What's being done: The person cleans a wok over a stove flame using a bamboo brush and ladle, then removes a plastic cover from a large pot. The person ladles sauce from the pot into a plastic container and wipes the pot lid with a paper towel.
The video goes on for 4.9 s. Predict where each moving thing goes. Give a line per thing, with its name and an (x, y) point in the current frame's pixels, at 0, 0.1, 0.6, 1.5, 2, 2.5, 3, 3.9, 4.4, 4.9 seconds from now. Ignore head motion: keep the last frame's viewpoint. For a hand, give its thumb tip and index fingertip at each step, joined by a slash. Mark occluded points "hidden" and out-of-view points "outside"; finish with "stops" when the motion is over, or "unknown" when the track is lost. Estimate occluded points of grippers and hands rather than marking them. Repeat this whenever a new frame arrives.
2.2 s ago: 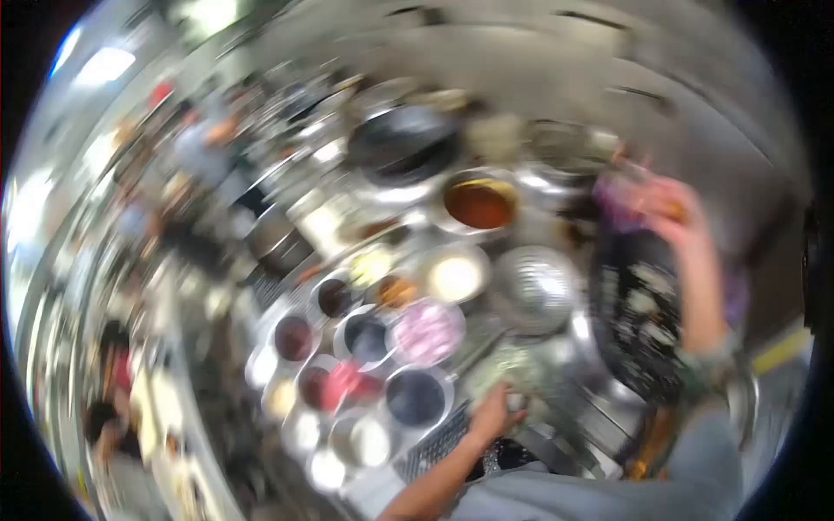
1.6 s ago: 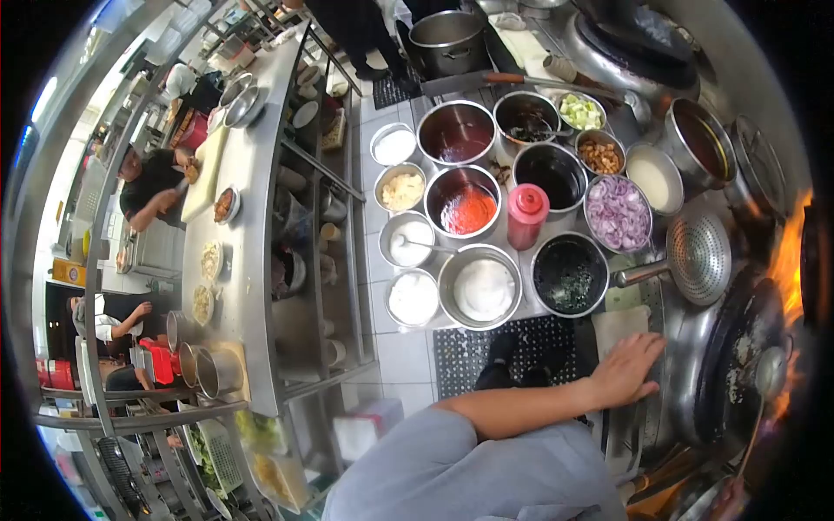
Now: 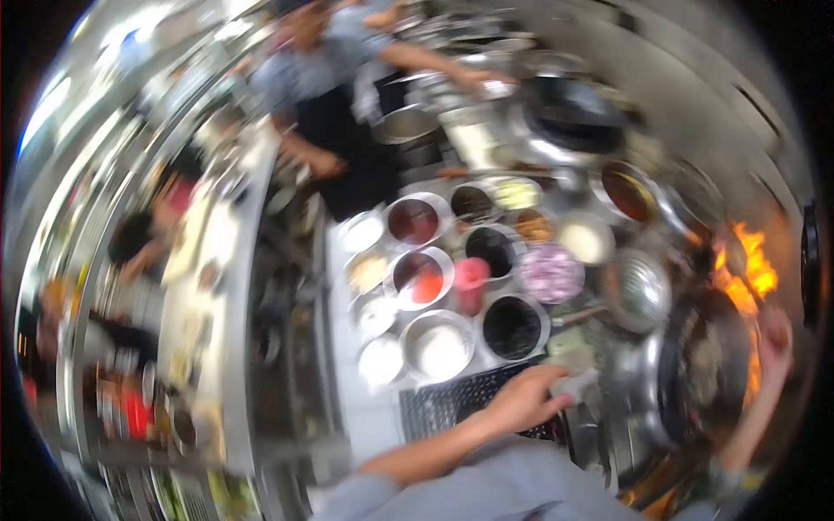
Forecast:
steel ladle with wooden handle: (743, 280) (744, 325) (681, 411) (742, 405) (752, 421) (751, 423) (753, 407) (727, 356) (734, 356) (753, 371)
bamboo wok brush: (652, 487) (652, 487) (652, 487) (707, 486) (716, 388) (724, 392) (726, 401) (744, 416) stops
left hand: (570, 398)/(569, 371) (590, 403)/(593, 377) (699, 400)/(690, 420) (693, 359)/(682, 346) (708, 366)/(697, 350) (716, 367)/(708, 353) (728, 347)/(725, 335) (648, 306)/(650, 296) (652, 331)/(653, 319) (675, 351)/(675, 339)
right hand: (780, 320)/(777, 315) (770, 358)/(769, 348) (700, 441)/(695, 434) (676, 520)/(692, 507) (719, 421)/(718, 417) (723, 423)/(723, 416) (718, 432)/(716, 429) (740, 437)/(745, 432) (744, 445)/(742, 438) (742, 450)/(740, 439)

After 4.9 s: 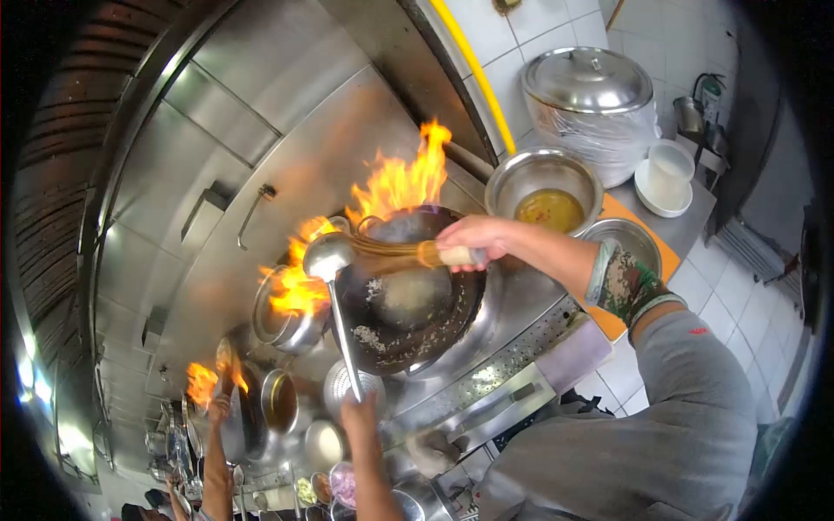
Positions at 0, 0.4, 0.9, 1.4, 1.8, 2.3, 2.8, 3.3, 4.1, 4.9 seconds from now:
steel ladle with wooden handle: (341, 326) (331, 338) (419, 314) (540, 243) (529, 199) stops
bamboo wok brush: (417, 254) (431, 261) (496, 180) (409, 294) (403, 301) (407, 301) (404, 308) (406, 248) (367, 299) (407, 313)
left hand: (369, 394)/(361, 393) (367, 389)/(365, 393) (465, 361)/(463, 366) (575, 244)/(571, 250) (495, 347)/(478, 333) (453, 363)/(433, 350) (453, 374)/(428, 360) (479, 418)/(457, 399) (532, 423)/(521, 414) (500, 454)/(484, 449)
right hand: (442, 244)/(436, 246) (462, 270)/(449, 250) (534, 211)/(531, 187) (453, 279)/(444, 259) (421, 290)/(423, 282) (421, 286)/(421, 280) (427, 284)/(422, 282) (431, 248)/(418, 242) (397, 296)/(391, 284) (436, 315)/(429, 310)

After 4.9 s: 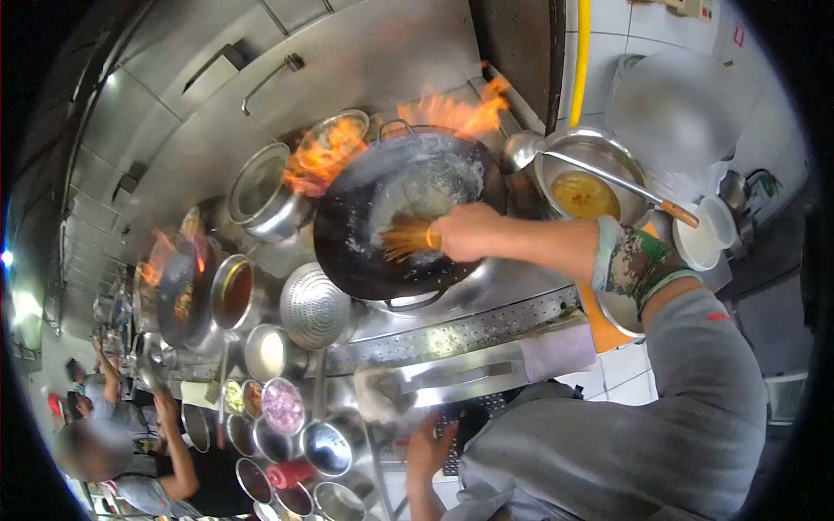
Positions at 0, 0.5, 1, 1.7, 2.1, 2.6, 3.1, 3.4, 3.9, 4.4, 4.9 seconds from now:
bamboo wok brush: (414, 237) (384, 219) (460, 249) (479, 235) (479, 217) (482, 193) (460, 164) (469, 167) (386, 198) (440, 254) (509, 151)
small grey-white cloth: (382, 393) (382, 393) (382, 393) (380, 390) (382, 391) (386, 397) (392, 394) (394, 395) (407, 346) (424, 311) (402, 316)
left hand: (455, 426)/(438, 414) (425, 427)/(408, 407) (402, 434)/(388, 418) (377, 414)/(367, 401) (378, 409)/(370, 398) (365, 411)/(353, 399) (386, 399)/(369, 387) (396, 399)/(372, 388) (361, 330)/(394, 324) (411, 290)/(427, 288) (381, 305)/(388, 299)
right hand: (447, 251)/(439, 242) (417, 237)/(413, 233) (508, 232)/(484, 215) (511, 230)/(495, 211) (511, 240)/(497, 223) (510, 167)/(488, 154) (483, 176)/(484, 170) (482, 178)/(481, 174) (411, 213)/(410, 194) (490, 242)/(476, 239) (580, 199)/(564, 154)

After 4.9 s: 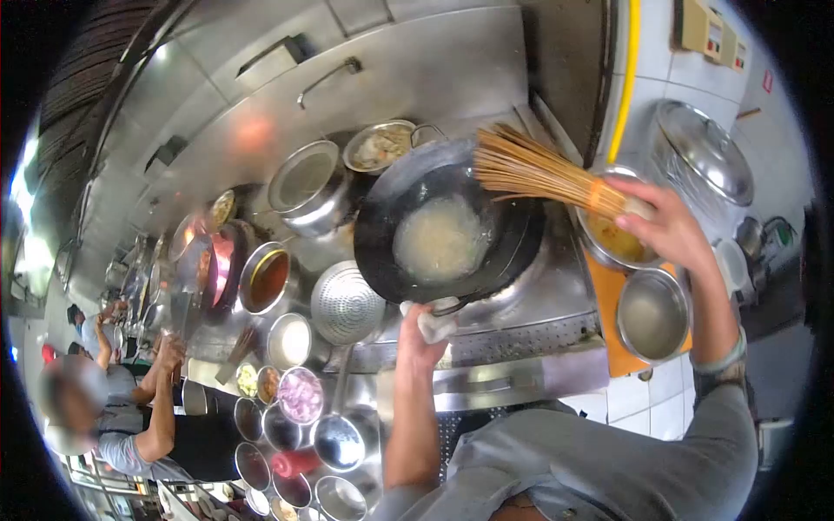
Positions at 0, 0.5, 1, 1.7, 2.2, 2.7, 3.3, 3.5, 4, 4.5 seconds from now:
black wok: (447, 221) (320, 192) (285, 157) (307, 125) (390, 205) (452, 232) stops
steel ladle with wooden handle: (630, 209) (630, 209) (630, 209) (630, 209) (624, 209) (639, 201) (476, 217) (366, 199) (315, 189) (366, 170)
bamboo wok brush: (560, 178) (570, 279) (559, 304) (565, 313) (567, 324) stops
small grey-white cloth: (434, 322) (322, 260) (273, 188) (298, 133) (369, 278) (459, 312) (379, 430) (373, 413) (381, 388) (384, 395)
left hand: (422, 306)/(429, 302) (317, 246)/(321, 244) (281, 179)/(280, 184) (309, 138)/(289, 143) (349, 259)/(359, 262) (449, 290)/(450, 293) (404, 408)/(396, 390) (395, 399)/(386, 394) (405, 386)/(386, 385) (407, 391)/(382, 390)
right hand: (622, 226)/(611, 187) (608, 332)/(615, 299) (572, 354)/(586, 330) (566, 369)/(584, 334) (684, 261)/(684, 247) (680, 270)/(682, 252) (504, 290)/(491, 264) (383, 264)/(383, 247) (312, 194)/(315, 193) (376, 162)/(381, 164)

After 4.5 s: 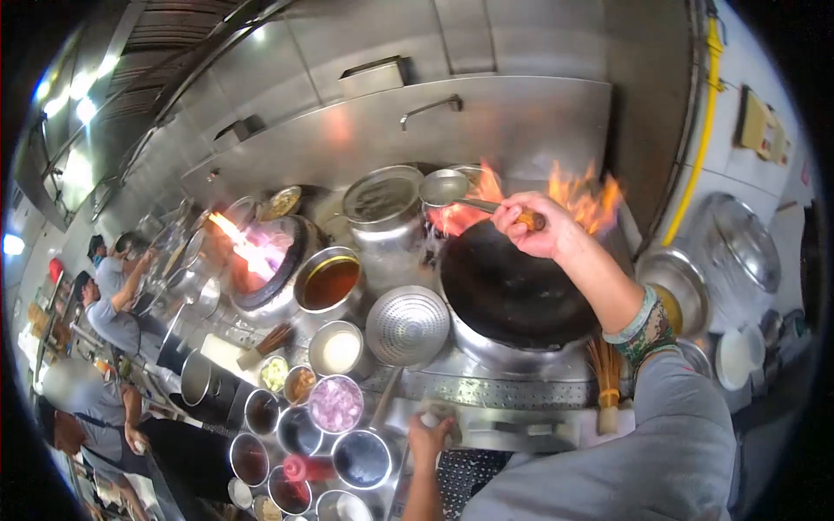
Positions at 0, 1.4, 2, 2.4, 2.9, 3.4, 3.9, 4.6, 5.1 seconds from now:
steel ladle with wooden handle: (478, 204) (654, 285) (688, 296) stops
bamboo wok brush: (606, 380) (606, 380) (606, 380) (634, 386) (523, 278) (556, 279) (512, 266) (517, 304) (607, 269)
small grey-white cloth: (437, 419) (637, 344) (444, 415) (437, 411) (441, 423) stops
left hand: (453, 420)/(425, 415) (643, 329)/(631, 323) (462, 405)/(456, 392) (453, 411)/(424, 402) (473, 415)/(434, 396) (564, 357)/(552, 343) (556, 349)/(548, 349) stops
right hand: (509, 200)/(511, 204) (672, 380)/(678, 344) (635, 406)/(646, 383) (638, 409)/(638, 391) (558, 282)/(560, 277) (576, 282)/(578, 273) (541, 283)/(543, 278) (559, 309)/(558, 300) (642, 266)/(640, 259)

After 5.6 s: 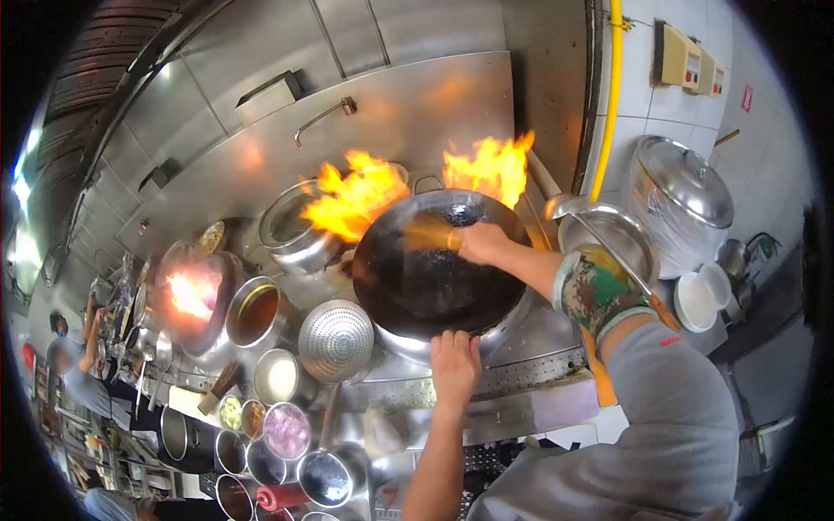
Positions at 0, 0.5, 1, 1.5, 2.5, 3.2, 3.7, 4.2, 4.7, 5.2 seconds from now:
black wok: (442, 264) (443, 266) (442, 269) (414, 223) (427, 259) (442, 268) stops
bamboo wok brush: (435, 237) (405, 290) (500, 169) (608, 279) (557, 349) stops
left hand: (477, 339)/(468, 342) (474, 341)/(468, 344) (486, 345)/(465, 353) (384, 263)/(361, 274) (457, 325)/(437, 333) (467, 429)/(434, 413) outside outside outside outside
right hand: (470, 252)/(469, 246) (455, 295)/(446, 280) (544, 189)/(539, 171) (661, 337)/(657, 307) (464, 473)/(457, 462) (469, 465)/(467, 440) (490, 457)/(483, 439) (513, 500)/(505, 481) (562, 461)/(547, 450) (572, 471)/(554, 468)

